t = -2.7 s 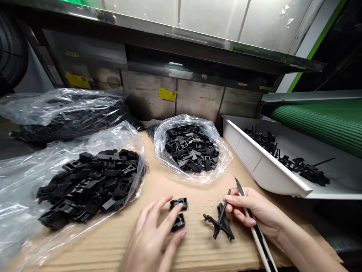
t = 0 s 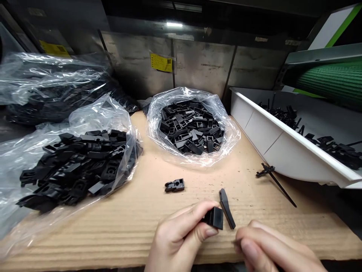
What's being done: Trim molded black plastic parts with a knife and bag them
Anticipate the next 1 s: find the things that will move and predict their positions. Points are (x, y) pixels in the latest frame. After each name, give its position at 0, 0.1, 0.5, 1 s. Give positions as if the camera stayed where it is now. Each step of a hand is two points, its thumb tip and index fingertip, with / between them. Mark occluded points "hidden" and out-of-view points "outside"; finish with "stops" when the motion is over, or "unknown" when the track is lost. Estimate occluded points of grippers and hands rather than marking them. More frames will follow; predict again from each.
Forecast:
metal trimming knife: hidden hidden (229, 220) (250, 219)
black plastic buckle housing: (213, 218) (214, 219) (214, 221) (207, 214)
left hand: (214, 226)/(226, 212) (215, 227)/(227, 213) (216, 228)/(228, 212) (211, 222)/(213, 205)

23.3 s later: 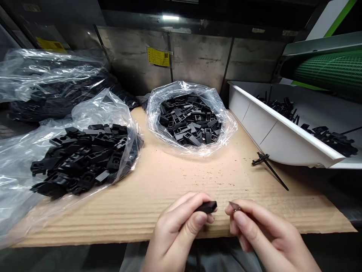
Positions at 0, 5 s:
metal trimming knife: (236, 208) outside
right hand: (236, 214)/(229, 214) outside

